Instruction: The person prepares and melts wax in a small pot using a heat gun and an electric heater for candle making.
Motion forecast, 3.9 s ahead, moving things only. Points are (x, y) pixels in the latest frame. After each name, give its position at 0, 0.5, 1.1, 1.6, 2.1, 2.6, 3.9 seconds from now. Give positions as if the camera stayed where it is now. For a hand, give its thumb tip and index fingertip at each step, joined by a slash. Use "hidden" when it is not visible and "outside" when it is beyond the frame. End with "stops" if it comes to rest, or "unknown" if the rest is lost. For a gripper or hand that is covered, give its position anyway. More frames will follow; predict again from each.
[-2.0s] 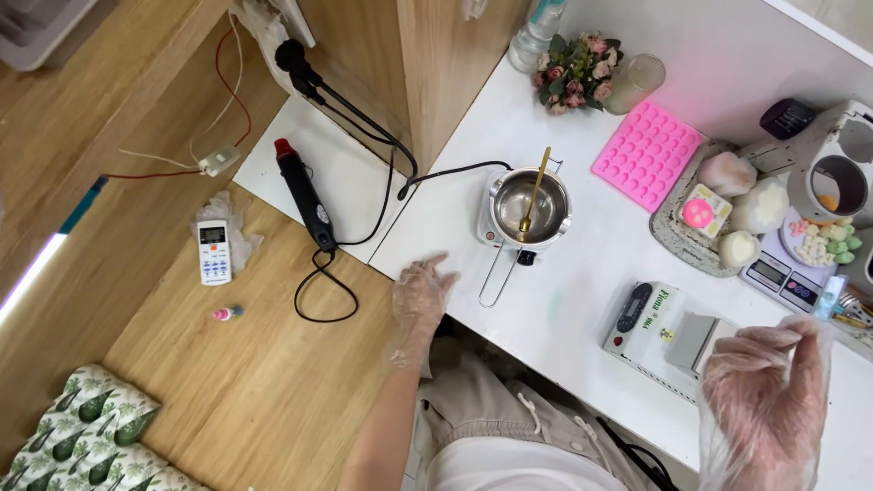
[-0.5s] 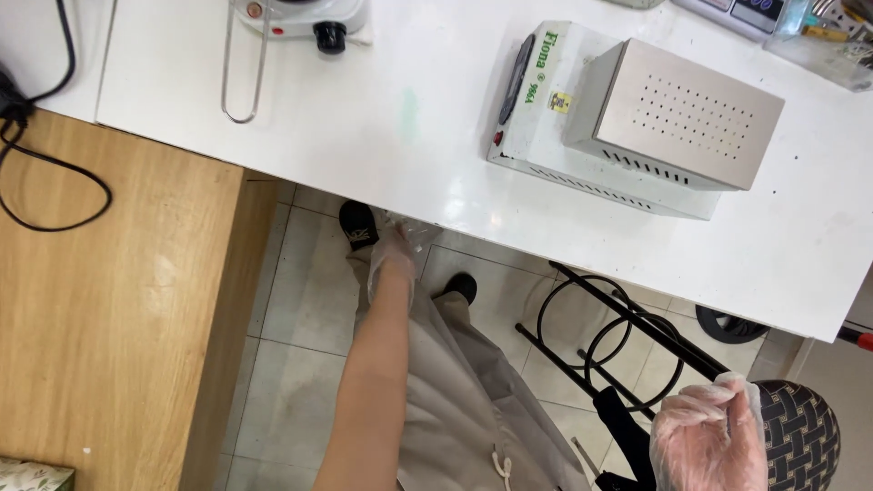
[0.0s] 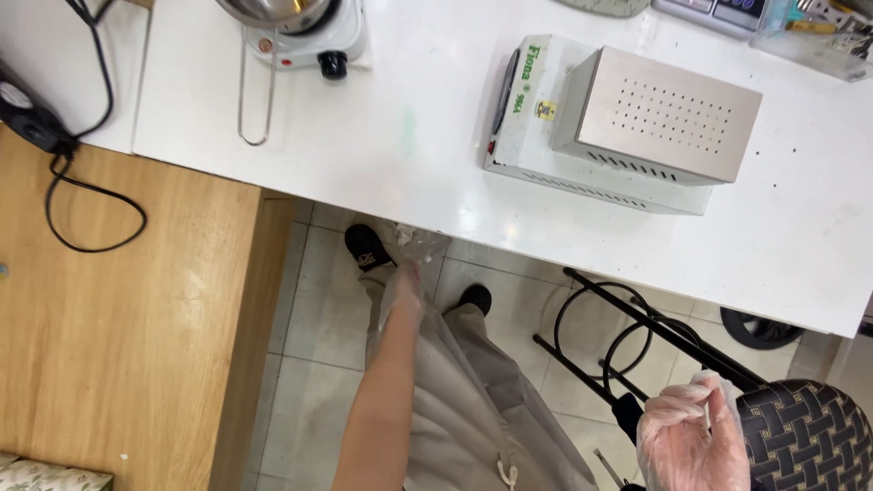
left hand: (411, 262)/(419, 267) (381, 304)/(386, 307) (358, 307)/(366, 306) (264, 250)/(272, 247) (229, 216)/(241, 213) (262, 250)/(278, 246) unknown
right hand: (723, 386)/(713, 382) (725, 385)/(717, 377) (730, 372)/(711, 365) (577, 256)/(559, 232) (484, 76)/(491, 63) outside outside

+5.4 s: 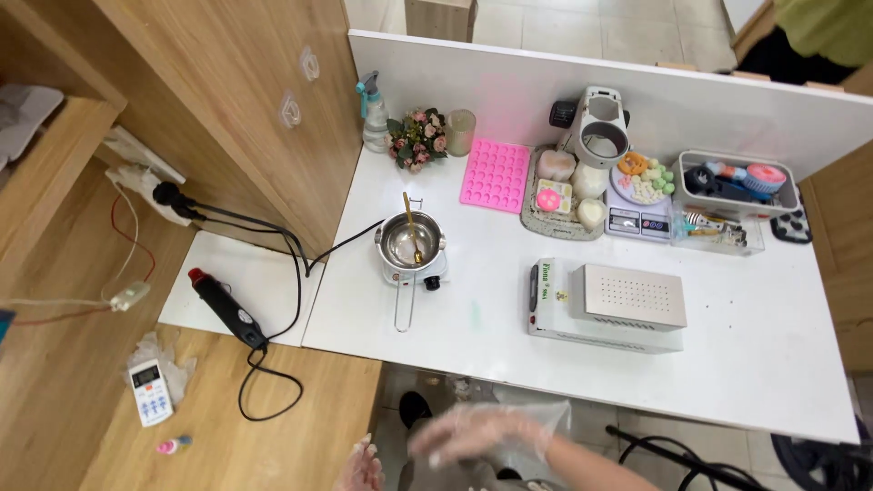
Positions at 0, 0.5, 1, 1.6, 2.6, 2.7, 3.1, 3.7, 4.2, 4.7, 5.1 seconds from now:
left hand: (360, 439)/(371, 435) (384, 490)/(395, 476) (352, 454)/(361, 445) (365, 459)/(372, 442) (392, 426)/(399, 419) (363, 385)/(371, 381) (321, 289)/(331, 288) (391, 235)/(411, 241) (590, 277)/(600, 281) (663, 292)/(660, 293) (666, 256)/(644, 227)
right hand: (434, 442)/(421, 419) (529, 418)/(517, 410) (500, 303)/(494, 286) (486, 276)/(496, 260) (476, 328)/(469, 338) (468, 313)/(459, 318) (465, 200)/(462, 204) (570, 276)/(565, 278) (609, 277)/(608, 282) (693, 259)/(695, 274) (687, 198)/(683, 190)

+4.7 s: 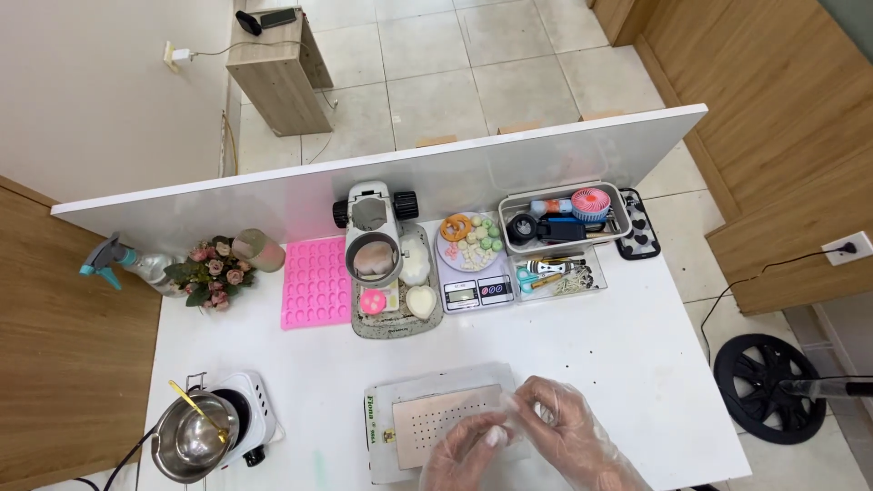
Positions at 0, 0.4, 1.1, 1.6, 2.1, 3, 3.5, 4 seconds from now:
round green wax piece: (496, 244) (496, 244) (502, 228) (467, 309) (190, 429) (199, 424) stops
left hand: (494, 433)/(501, 420) (483, 398)/(459, 359) (468, 387)/(452, 354) (402, 435)/(380, 400) outside outside/(285, 483) outside/(330, 476) outside/(317, 483)
right hand: (509, 400)/(518, 413) (517, 289)/(517, 272) (493, 230)/(507, 227) (460, 317)/(470, 305) (182, 438)/(204, 420) (494, 316)/(507, 297) (519, 231)/(518, 231) (512, 240)/(518, 230)

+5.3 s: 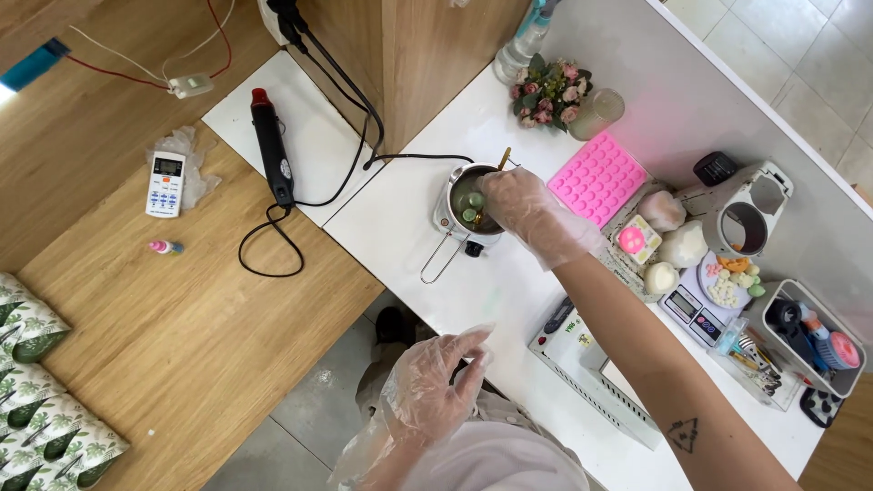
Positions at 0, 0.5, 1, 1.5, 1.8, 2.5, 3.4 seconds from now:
round green wax piece: (765, 290) (765, 290) (765, 290) (750, 284) (747, 290) (681, 301) (480, 197)
left hand: (483, 359)/(489, 327) (575, 376)/(586, 352) (583, 387)/(592, 369) (615, 388)/(620, 364) (609, 389)/(618, 362) (581, 380)/(595, 356) (450, 329)/(458, 310)
right hand: (490, 197)/(489, 192) (697, 272)/(706, 256) (795, 307)/(806, 303) (764, 294)/(759, 298) (758, 294)/(760, 297) (678, 315)/(686, 302) (542, 212)/(544, 196)

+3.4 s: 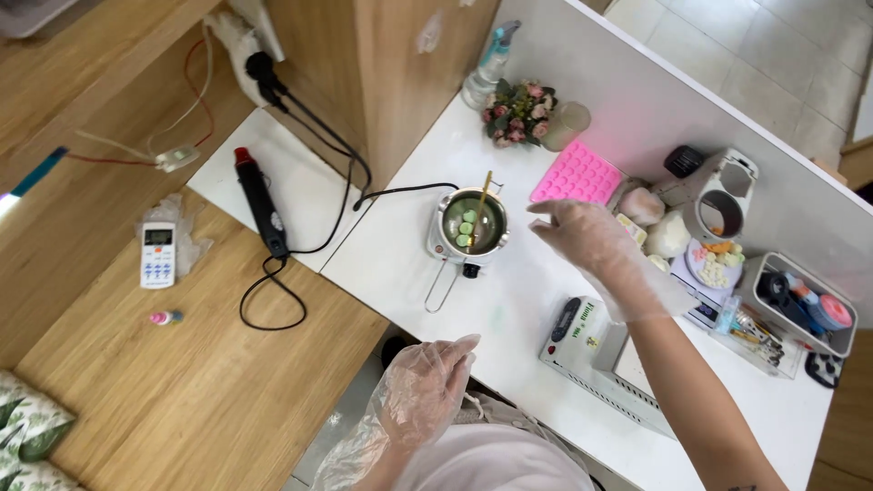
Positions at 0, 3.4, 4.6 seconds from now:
small pale green wax piece: (737, 250) (808, 261) (471, 217)
left hand: (469, 358)/(474, 338) (617, 408)/(618, 391) (416, 253)/(465, 263)
right hand: (533, 230)/(532, 214) (804, 267)/(807, 251) (480, 255)/(481, 273)

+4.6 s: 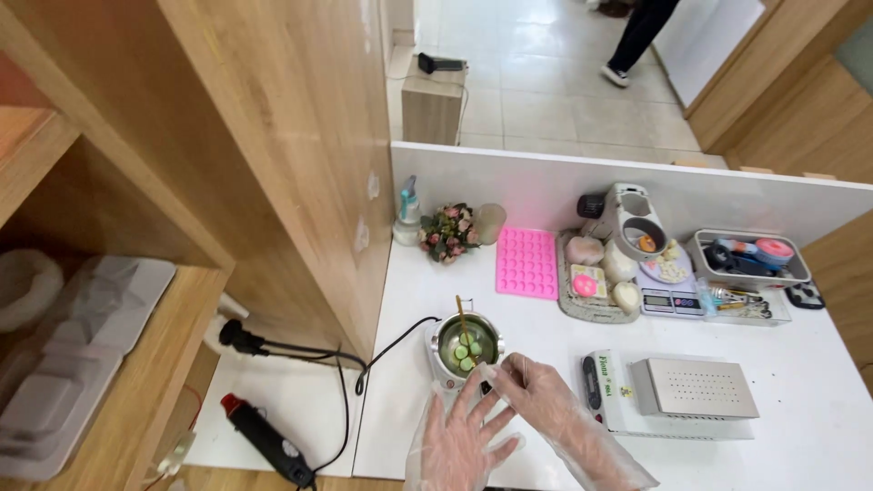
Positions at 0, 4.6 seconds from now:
right hand: (492, 372)/(501, 383) (544, 334)/(544, 326)

